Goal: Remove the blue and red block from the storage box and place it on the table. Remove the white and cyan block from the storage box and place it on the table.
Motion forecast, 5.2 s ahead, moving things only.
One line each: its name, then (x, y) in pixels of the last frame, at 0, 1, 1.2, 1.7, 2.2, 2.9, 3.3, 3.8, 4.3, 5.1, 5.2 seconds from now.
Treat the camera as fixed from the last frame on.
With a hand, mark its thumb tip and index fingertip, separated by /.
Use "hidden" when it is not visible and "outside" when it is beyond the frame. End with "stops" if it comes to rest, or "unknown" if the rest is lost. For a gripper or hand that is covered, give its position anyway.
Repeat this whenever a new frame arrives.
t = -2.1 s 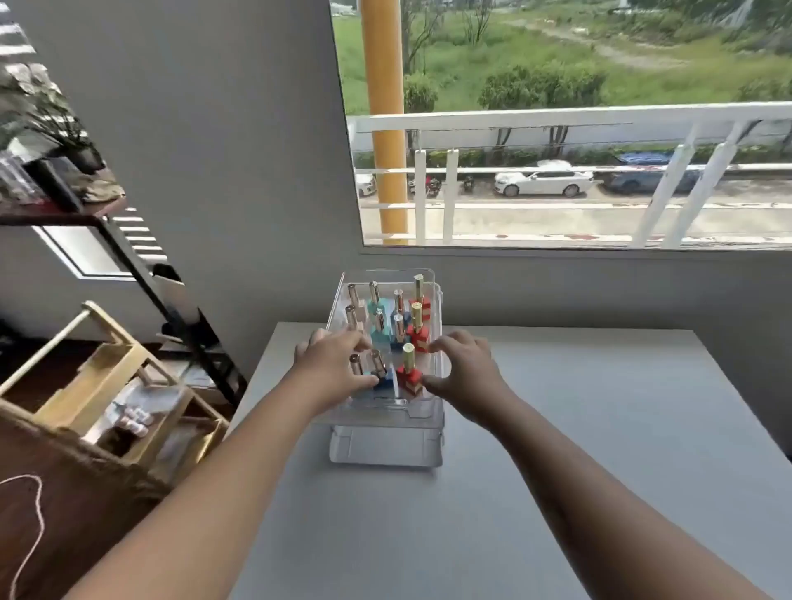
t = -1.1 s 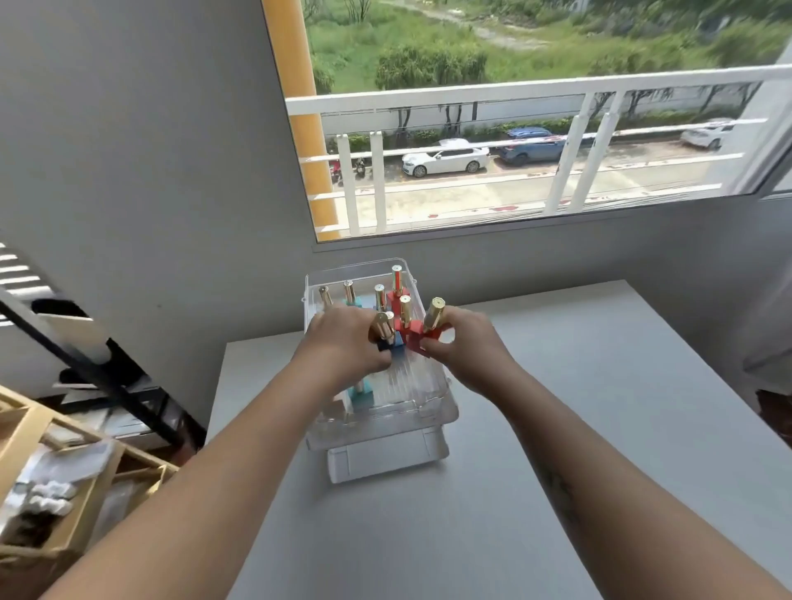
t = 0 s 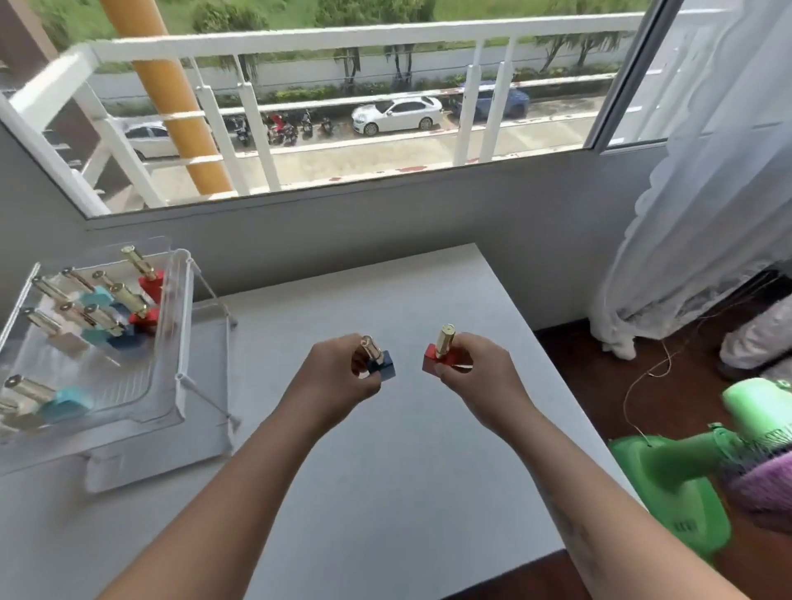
blue nail polish bottle with gold cap: (380, 360) (428, 432) stops
red nail polish bottle with gold cap: (438, 354) (465, 441) stops
off-white nail polish bottle with gold cap: (17, 416) (17, 416) (17, 416) (17, 416) (17, 416) (14, 403) outside (211, 358) (303, 443) (314, 466) (314, 466)
cyan nail polish bottle with gold cap: (56, 401) (56, 401) (56, 401) (56, 401) (56, 401) (57, 385) (27, 317) (285, 341) (351, 423) (351, 454) (351, 454)
left hand: (374, 376)/(375, 369) (427, 431)/(420, 392) (420, 371)/(411, 333) (238, 379)/(215, 336) outside (14, 415)/(23, 395) outside (220, 371)/(217, 358) (309, 453)/(311, 445) (299, 471)/(288, 435) (290, 469)/(278, 436)
right hand: (434, 363)/(435, 362) (467, 441)/(486, 390) (481, 368)/(498, 321) (291, 340)/(293, 293) (41, 400)/(38, 362) (53, 398)/(57, 386) (22, 344)/(14, 333) (286, 353)/(278, 345) (351, 435)/(349, 430) (344, 445)/(345, 401) (338, 435)/(338, 391)

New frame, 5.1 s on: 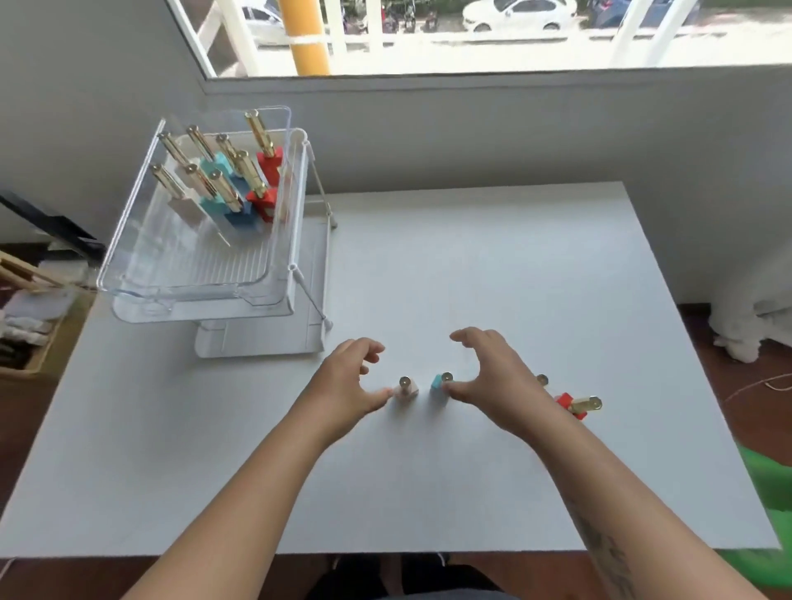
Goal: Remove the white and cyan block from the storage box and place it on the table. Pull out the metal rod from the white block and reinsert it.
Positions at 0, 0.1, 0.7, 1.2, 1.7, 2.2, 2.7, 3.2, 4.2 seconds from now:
off-white nail polish bottle with gold cap: (407, 388) (407, 388) (401, 391) (378, 356) (327, 333) (318, 340) (319, 343) (324, 346) (339, 349)
left hand: (391, 390)/(384, 352) (384, 386)/(375, 350) (407, 398)/(394, 384) (373, 364)/(369, 358) (320, 348)/(317, 324) (312, 352)/(311, 327) (315, 354)/(314, 332) (321, 359)/(319, 335) (338, 361)/(335, 340)
right hand: (444, 377)/(450, 332) (443, 366)/(448, 320) (405, 381)/(398, 375) (392, 323)/(386, 317) (338, 285)/(335, 286) (324, 294)/(328, 293) (322, 295)/(330, 291) (329, 302)/(331, 295) (338, 304)/(349, 302)

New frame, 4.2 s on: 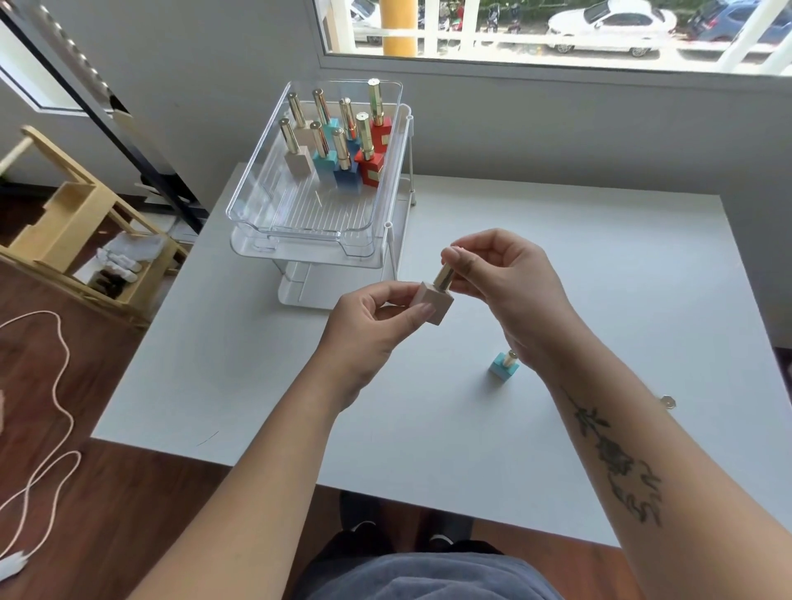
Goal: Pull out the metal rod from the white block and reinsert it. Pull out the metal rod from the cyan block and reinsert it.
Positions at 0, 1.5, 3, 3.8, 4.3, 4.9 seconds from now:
off-white nail polish bottle with gold cap: (434, 296) (432, 319) (424, 347) stops
cyan nail polish bottle with gold cap: (505, 365) (505, 365) (505, 365) (499, 357) (483, 316) (464, 282)
left hand: (431, 307)/(430, 289) (404, 358)/(389, 336) (417, 435)/(412, 388) (492, 369)/(493, 353) (477, 332)/(479, 315) (459, 296)/(459, 278)
right hand: (443, 253)/(450, 255) (432, 309)/(435, 304) (504, 383)/(517, 366) (503, 367)/(502, 365) (505, 286)/(504, 253) (483, 246)/(480, 219)

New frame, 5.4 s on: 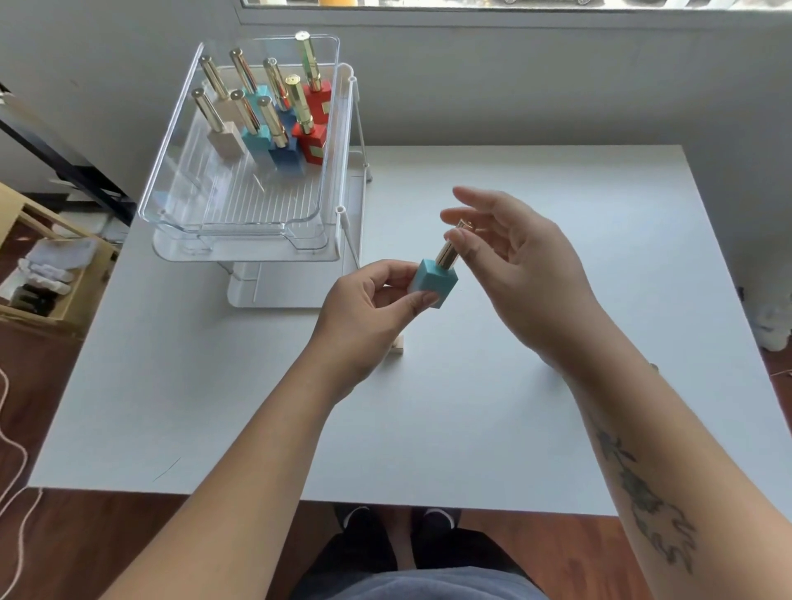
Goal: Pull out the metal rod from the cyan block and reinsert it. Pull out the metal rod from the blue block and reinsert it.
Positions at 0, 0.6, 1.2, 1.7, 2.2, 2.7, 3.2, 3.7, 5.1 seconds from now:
cyan nail polish bottle with gold cap: (437, 275) (441, 274) (445, 277) (448, 275) (447, 270) (449, 264) (440, 311) (434, 340) (437, 343)
left hand: (436, 292)/(434, 271) (439, 295)/(437, 272) (442, 298)/(441, 273) (446, 293)/(444, 270) (445, 289)/(444, 266) (447, 284)/(441, 263) (403, 396)/(399, 376) (362, 425)/(351, 387) (561, 360)/(563, 349)
right hand: (456, 233)/(453, 193) (459, 245)/(450, 212) (455, 238)/(459, 224) (456, 232)/(465, 229) (455, 232)/(466, 224) (459, 230)/(459, 214) (443, 301)/(437, 292) (435, 338)/(428, 328) (537, 440)/(549, 402)

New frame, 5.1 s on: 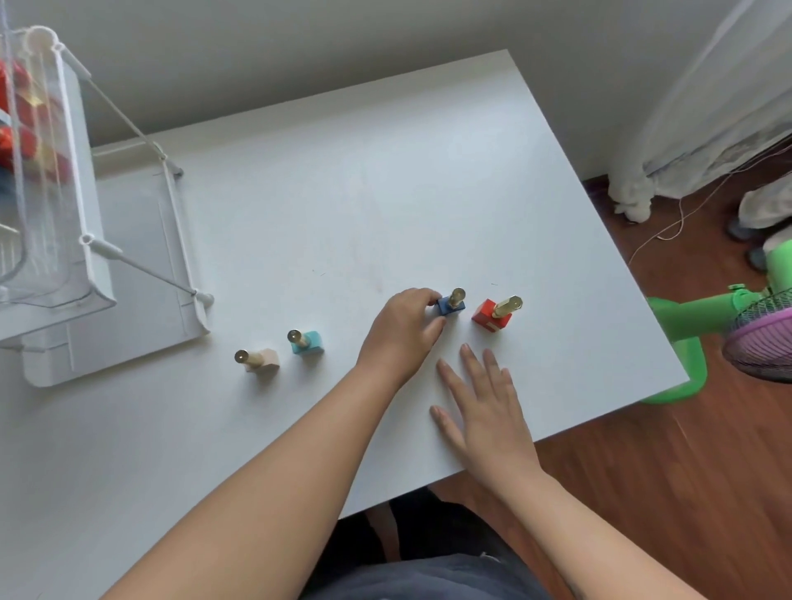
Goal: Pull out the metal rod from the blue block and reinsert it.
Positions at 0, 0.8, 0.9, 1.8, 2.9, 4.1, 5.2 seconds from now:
blue nail polish bottle with gold cap: (450, 303) (293, 255) (268, 266) (247, 296) (280, 273) (307, 261) (341, 333)
left hand: (439, 316)/(440, 303) (288, 286)/(288, 257) (264, 295)/(264, 266) (240, 327)/(233, 300) (267, 304)/(260, 274) (287, 293)/(282, 261) (319, 460)/(299, 416)
right hand: (439, 404)/(443, 359) (324, 182)/(306, 173) (253, 185)/(242, 148) (213, 261)/(236, 225) (273, 220)/(256, 181) (276, 241)/(270, 230) (389, 377)/(390, 344)

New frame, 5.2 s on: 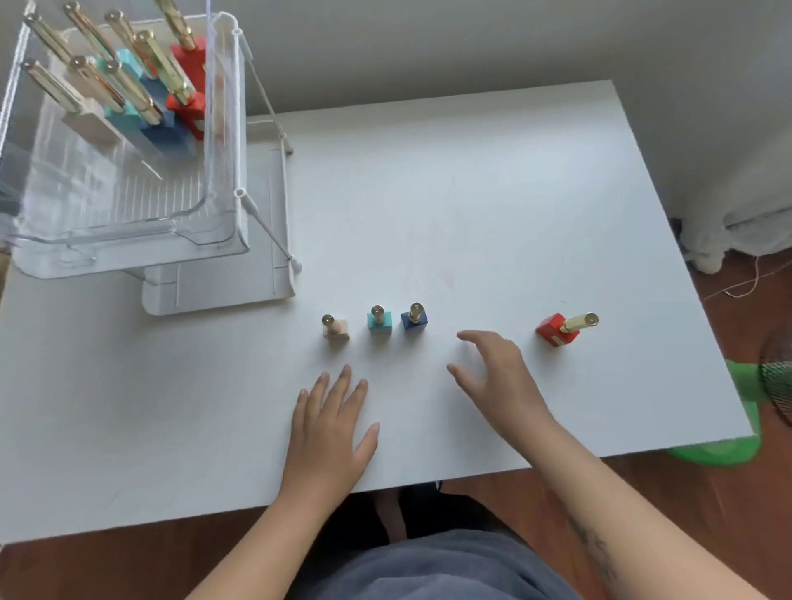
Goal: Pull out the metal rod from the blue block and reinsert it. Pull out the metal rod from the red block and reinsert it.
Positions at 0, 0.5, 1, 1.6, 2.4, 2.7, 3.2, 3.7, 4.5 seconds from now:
red nail polish bottle with gold cap: (562, 328) (562, 328) (558, 330) (539, 268) (339, 259) (329, 273) (343, 269) (362, 262) (379, 253)
left hand: (372, 430)/(360, 387) (522, 361)/(517, 328) (552, 329)/(561, 310) (538, 284)/(537, 274) (330, 290)/(322, 270) (320, 302)/(312, 283) (334, 299)/(323, 279) (352, 291)/(344, 271) (374, 274)/(363, 256)
right hand: (452, 368)/(456, 337) (519, 415)/(536, 376) (519, 416)/(535, 377) (568, 308)/(563, 289) (325, 202)/(317, 171) (303, 225)/(308, 201) (311, 218)/(331, 202) (341, 209)/(345, 170) (379, 196)/(372, 185)

